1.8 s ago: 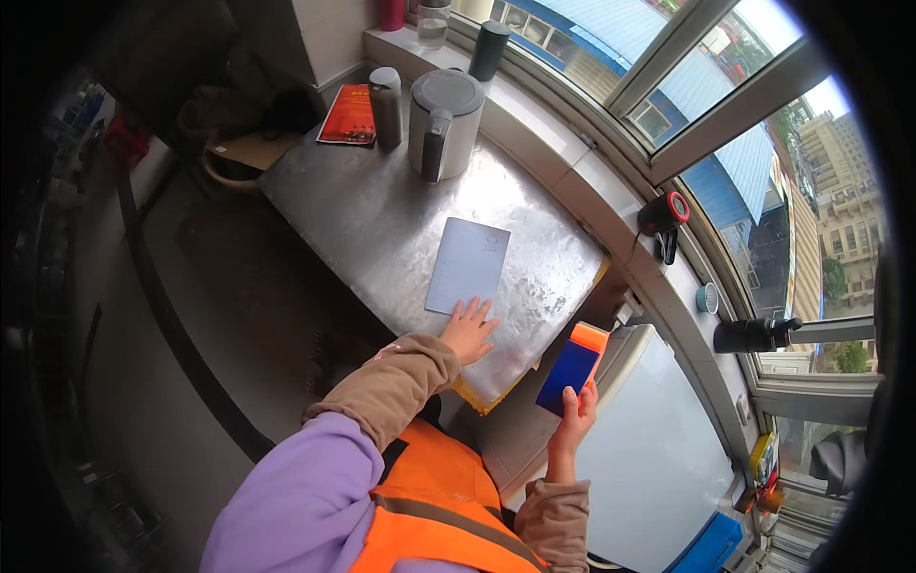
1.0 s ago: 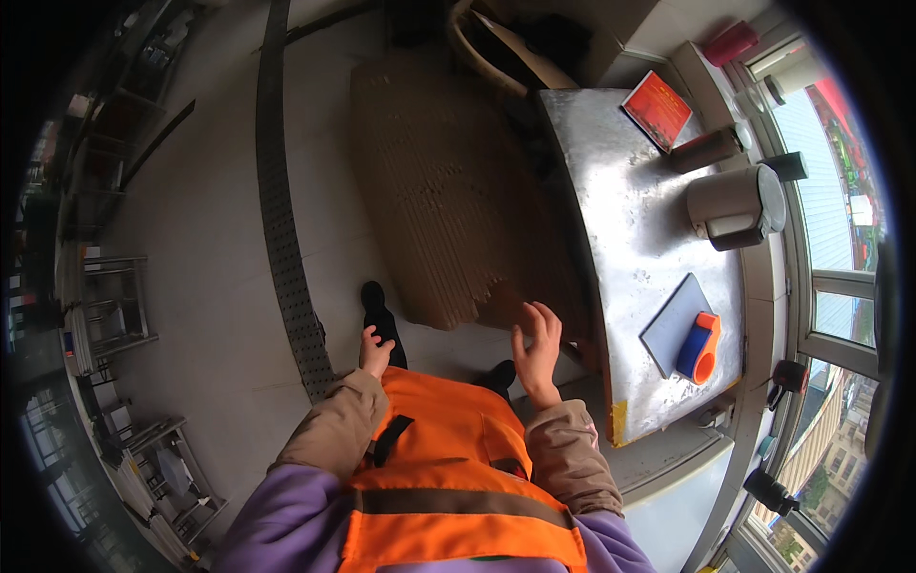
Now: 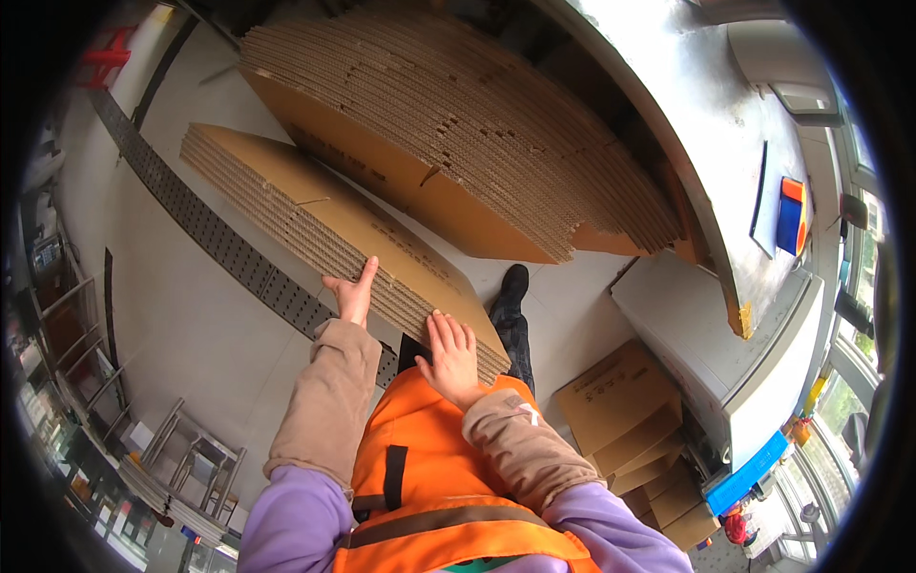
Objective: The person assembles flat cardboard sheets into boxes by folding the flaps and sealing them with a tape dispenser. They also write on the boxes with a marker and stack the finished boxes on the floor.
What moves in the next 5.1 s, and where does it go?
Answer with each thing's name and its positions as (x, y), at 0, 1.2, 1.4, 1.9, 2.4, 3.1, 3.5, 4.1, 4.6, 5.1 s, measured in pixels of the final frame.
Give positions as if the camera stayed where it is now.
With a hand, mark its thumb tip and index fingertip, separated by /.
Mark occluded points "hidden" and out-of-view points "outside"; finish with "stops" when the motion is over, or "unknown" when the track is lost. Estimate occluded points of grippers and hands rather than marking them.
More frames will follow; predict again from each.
bundle of flat cardboard sheets: (343, 244) (340, 239) (352, 253) (391, 287) (555, 372) (658, 378) (651, 355) (660, 344) (648, 342) (631, 324)
left hand: (373, 253)/(323, 276) (292, 198)/(237, 227) (282, 205)/(265, 226) (269, 239)/(271, 243) (458, 338)/(444, 331) (643, 354)/(614, 348) (641, 354)/(618, 333) (627, 347)/(654, 334) (645, 330)/(660, 325) (457, 241)/(428, 235)
right hand: (421, 360)/(433, 318) (438, 357)/(439, 310) (431, 359)/(430, 314) (443, 354)/(439, 321) (596, 421)/(602, 397) (664, 428)/(684, 410) (655, 395)/(681, 383) (657, 377)/(682, 352) (659, 383)/(676, 358) (664, 379)/(681, 366)

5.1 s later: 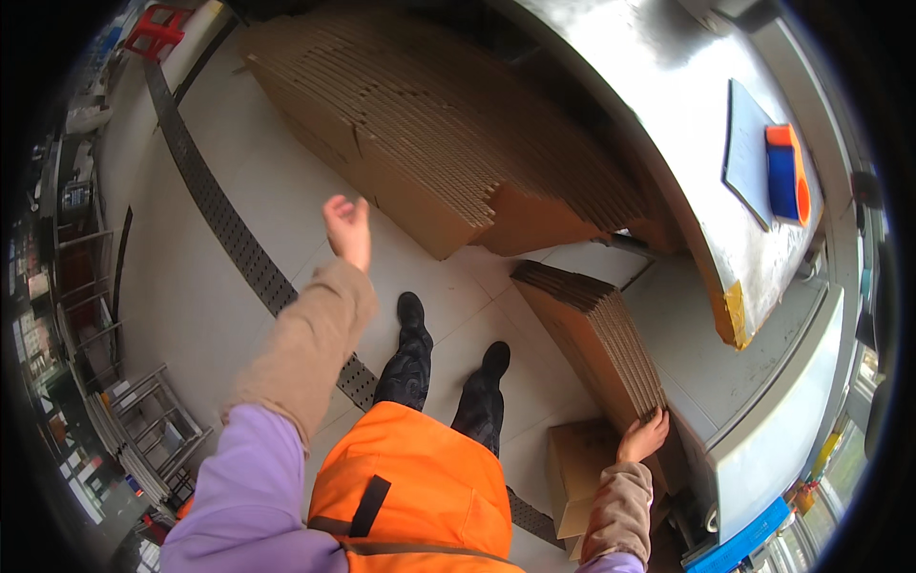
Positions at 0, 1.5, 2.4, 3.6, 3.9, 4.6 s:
orange and blue tape dispenser: (786, 175) (786, 175) (786, 175) (786, 175) (786, 175) (832, 205)
bundle of flat cardboard sheets: (601, 351) (548, 326) stops
brown printed cardboard box: (358, 169) (291, 218) (294, 288) (317, 273) (330, 271) (330, 269)
left hand: (371, 200)/(348, 194) (292, 258)/(286, 246) (358, 414)/(356, 381) (296, 293)/(281, 272) (276, 250)/(258, 222) (288, 243)/(266, 210)
right hand: (637, 422)/(659, 407) (308, 261)/(307, 231) (280, 250)/(262, 241) (316, 345)/(335, 316) (323, 349)/(333, 321) (820, 220)/(833, 215)

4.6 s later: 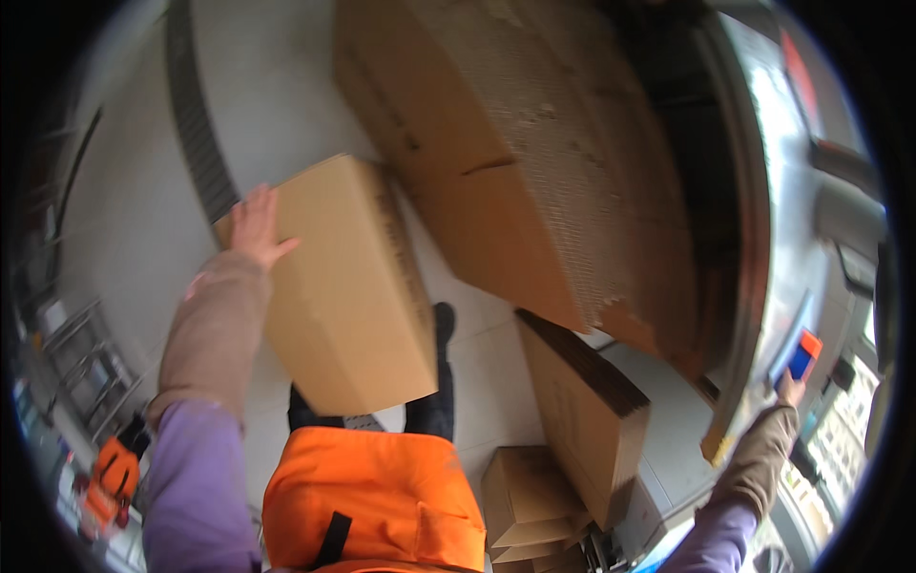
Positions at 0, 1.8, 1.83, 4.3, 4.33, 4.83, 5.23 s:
orange and blue tape dispenser: (803, 357) (310, 331) (309, 323) hidden hidden (437, 525) (558, 374)
brown printed cardboard box: (343, 286) (291, 257) (293, 255) (485, 537) (488, 531) (445, 438) (445, 438)
left hand: (294, 243)/(270, 191) (256, 122)/(261, 131) (264, 121)/(268, 130) (491, 474)/(476, 446) (498, 464)/(483, 438) (464, 173)/(437, 173) (480, 75)/(423, 66)
right hand: (790, 363)/(800, 361) (308, 369)/(324, 363) (307, 356)/(324, 351) (407, 566)/(401, 558) (409, 560)/(403, 552) (429, 519)/(428, 516) (526, 394)/(549, 391)

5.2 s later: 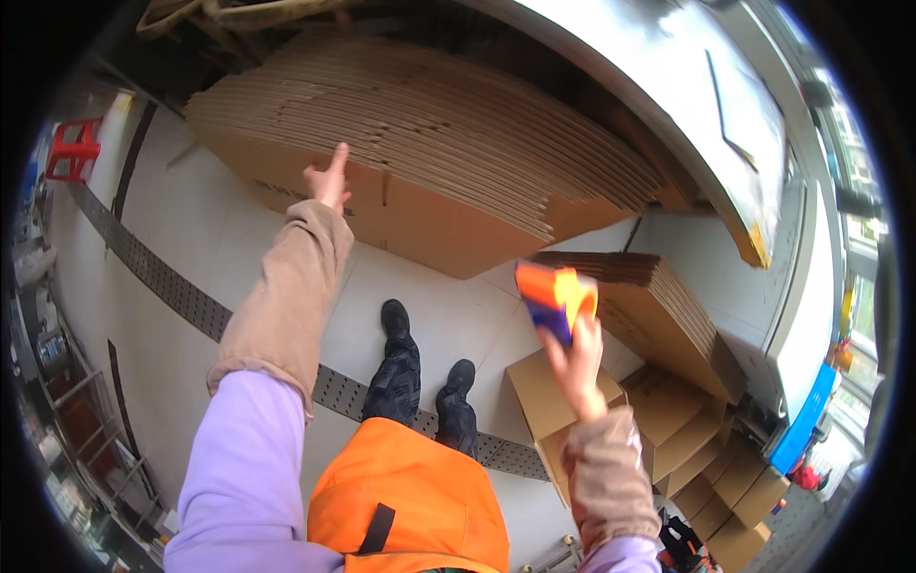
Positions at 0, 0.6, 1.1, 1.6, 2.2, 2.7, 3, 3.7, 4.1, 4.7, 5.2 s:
orange and blue tape dispenser: (555, 298) (492, 125) (492, 125) (492, 125) (492, 125) (492, 125) (492, 125) (503, 120) (315, 322) (296, 375) (325, 362)
brown printed cardboard box: (372, 208) (286, 234) (333, 318) (338, 369) (330, 354) (340, 337) (335, 343) (344, 345) (338, 339) (300, 340) (333, 336)
left hand: (344, 145)/(313, 166) (329, 255)/(319, 244) (344, 420)/(345, 410) (395, 470)/(360, 454) (367, 404)/(357, 383) (342, 368)/(314, 355) (270, 322)/(245, 305) (289, 317)/(267, 296) (297, 315)/(277, 293) (241, 309)/(252, 313) (280, 278)/(283, 278)
right hand: (544, 331)/(561, 316) (359, 281)/(370, 251) (369, 272)/(366, 262) (269, 349)/(256, 344) (320, 345)/(306, 323) (349, 360)/(354, 325) (342, 400)/(350, 368) (504, 145)/(526, 135) (327, 356)/(333, 333) (312, 401)/(319, 391) (330, 376)/(343, 378)

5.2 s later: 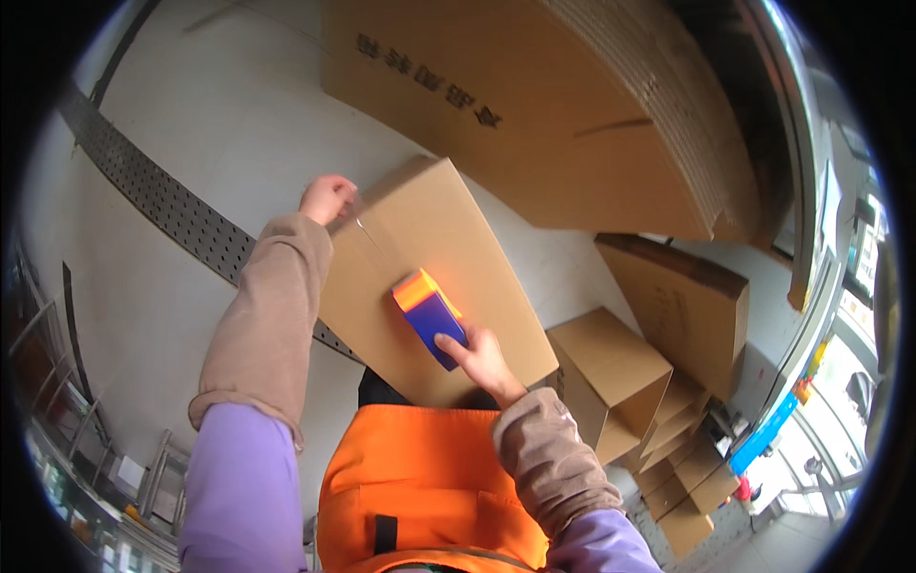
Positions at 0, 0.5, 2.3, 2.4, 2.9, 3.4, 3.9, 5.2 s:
orange and blue tape dispenser: (431, 317) (421, 323) hidden hidden hidden (583, 494) (688, 292) (716, 117)
brown printed cardboard box: (429, 279) (450, 300) (698, 451) (691, 453) (709, 445) (716, 427) stops
brown printed cardboard box: hidden hidden hidden hidden hidden (512, 122) (512, 122) (417, 295)
left hand: (352, 187)/(352, 188) (381, 209)/(341, 179) (725, 401)/(701, 377) (706, 385)/(682, 363) (668, 372)/(655, 364) (670, 367)/(650, 349) (559, 71)/(497, 71) (462, 429)/(430, 409)
right hand: (437, 337)/(441, 337) (418, 352)/(429, 347) (632, 528)/(630, 515) (628, 522)/(625, 510) (617, 513)/(614, 505) (580, 487)/(578, 484) (666, 323)/(675, 308) (392, 208)/(352, 176)

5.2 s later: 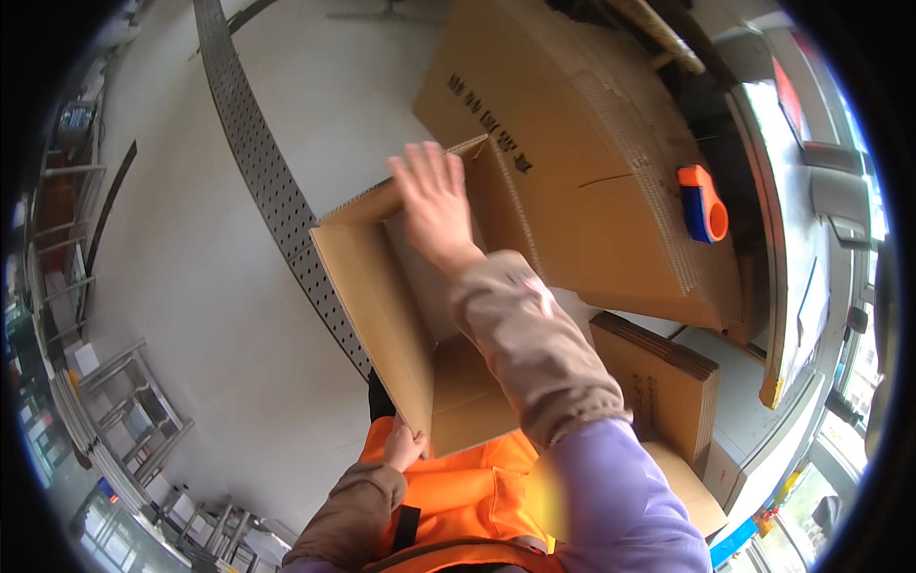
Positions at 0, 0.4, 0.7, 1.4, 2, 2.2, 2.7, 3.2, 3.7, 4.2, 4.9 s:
orange and blue tape dispenser: (701, 203) (701, 203) (701, 203) (701, 203) (701, 203) (705, 207) (539, 218) (424, 255) (431, 284) (418, 269) (473, 434)
brown printed cardboard box: (426, 294) (428, 302) (422, 290) (444, 283) (447, 294) (445, 293) (444, 276) (418, 236) (444, 264) (461, 299) (406, 281)
left hand: (418, 431)/(398, 402) (481, 436)/(493, 414) (439, 363)/(442, 347) (403, 241)/(383, 206) (407, 231)/(389, 194) (414, 240)/(397, 203) (424, 240)/(407, 207) (424, 200)/(429, 210) (408, 175)/(408, 179) (428, 202)/(412, 178) (408, 169)/(393, 144)
right hand: (437, 203)/(422, 167) (422, 293)/(413, 263) (416, 295)/(419, 264) (459, 345)/(497, 316) (642, 250)/(669, 237) (688, 226)/(705, 232) (522, 261)/(528, 250) (427, 295)/(431, 286) (429, 306)/(432, 312) (407, 286)/(414, 295) (458, 438)/(461, 441)

